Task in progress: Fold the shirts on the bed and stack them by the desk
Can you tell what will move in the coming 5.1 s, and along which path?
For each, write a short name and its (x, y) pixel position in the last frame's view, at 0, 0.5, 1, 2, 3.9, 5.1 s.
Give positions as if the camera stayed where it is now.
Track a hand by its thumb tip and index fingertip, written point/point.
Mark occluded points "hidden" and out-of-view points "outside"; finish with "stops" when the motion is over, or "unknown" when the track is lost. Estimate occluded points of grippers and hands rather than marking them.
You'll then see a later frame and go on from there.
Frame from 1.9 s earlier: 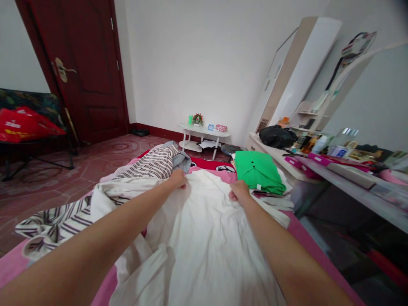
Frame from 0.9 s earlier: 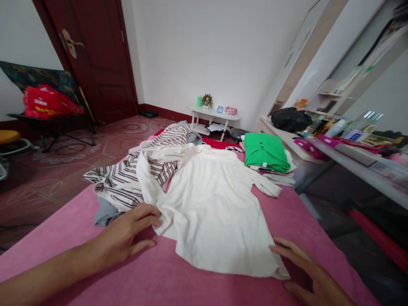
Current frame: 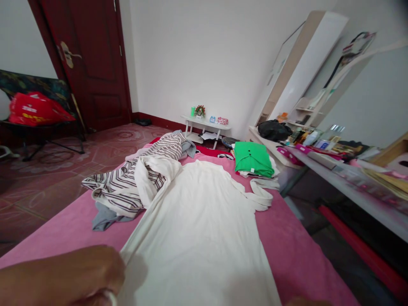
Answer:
white long-sleeved shirt: (202, 220) (199, 225) (212, 216) (204, 205) (193, 227) (196, 226)

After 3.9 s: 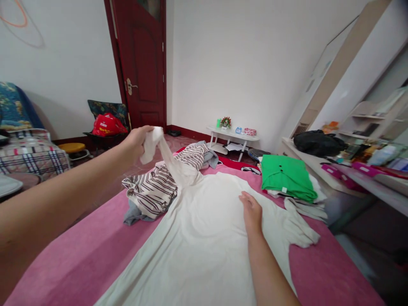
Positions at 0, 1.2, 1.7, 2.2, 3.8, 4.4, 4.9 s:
white long-sleeved shirt: (207, 242) (211, 243) (226, 242) (231, 238) (235, 247) (235, 249) hidden
right hand: (245, 196)/(243, 193) (215, 197)/(221, 200) unknown

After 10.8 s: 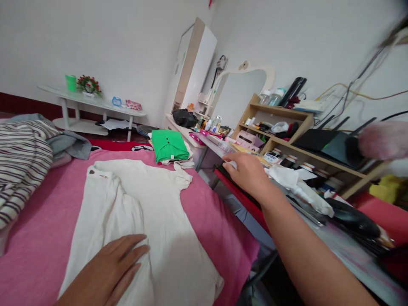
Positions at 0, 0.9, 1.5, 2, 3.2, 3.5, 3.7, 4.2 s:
white long-sleeved shirt: (143, 225) (143, 225) (139, 223) (141, 216) (147, 217) (148, 216) (148, 218) (146, 222)
left hand: (137, 265)/(151, 246) (132, 266)/(146, 249) (118, 233)/(120, 231) (112, 180)/(105, 171) unknown
right hand: (227, 165)/(224, 161) (268, 187)/(265, 186) (127, 266)/(136, 251) (100, 258)/(102, 248) (174, 167)/(174, 169) (181, 165)/(180, 160) unknown

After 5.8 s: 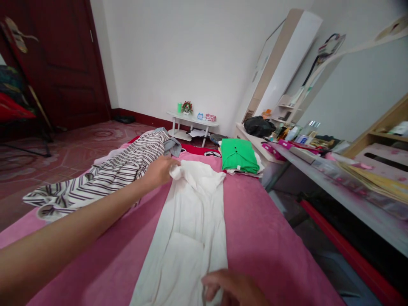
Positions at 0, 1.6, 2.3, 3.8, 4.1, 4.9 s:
white long-sleeved shirt: (191, 229) (191, 220) (193, 220) (190, 229) (193, 228) (190, 232)
left hand: (177, 172)/(180, 167) (147, 240)/(147, 232) (150, 213)/(160, 208) (139, 198)/(133, 206) outside (127, 297)/(160, 270)
right hand: (211, 287)/(204, 272) (215, 178)/(214, 175) (218, 178)/(215, 178) (194, 185)/(200, 176) (209, 184)/(205, 176) (228, 251)/(209, 229)

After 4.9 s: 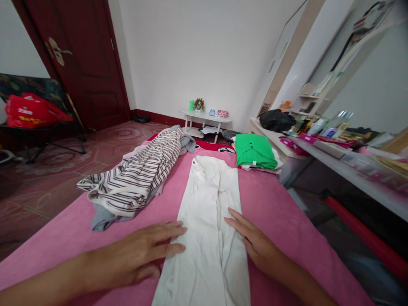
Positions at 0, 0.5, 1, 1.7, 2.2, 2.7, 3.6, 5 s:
white long-sleeved shirt: (209, 221) (210, 227) (213, 208) (206, 207) (207, 201) (215, 196) (215, 200) (228, 189)
left hand: (160, 267)/(186, 248) (183, 271)/(204, 275) (197, 188)/(194, 178) (193, 183)/(186, 187) (206, 167)/(195, 151) (184, 202)/(196, 207) (220, 183)/(220, 172) (238, 221)/(238, 217)
right hand: (246, 241)/(227, 220) (225, 295)/(209, 276) (232, 191)/(230, 185) (234, 188)/(235, 185) unknown

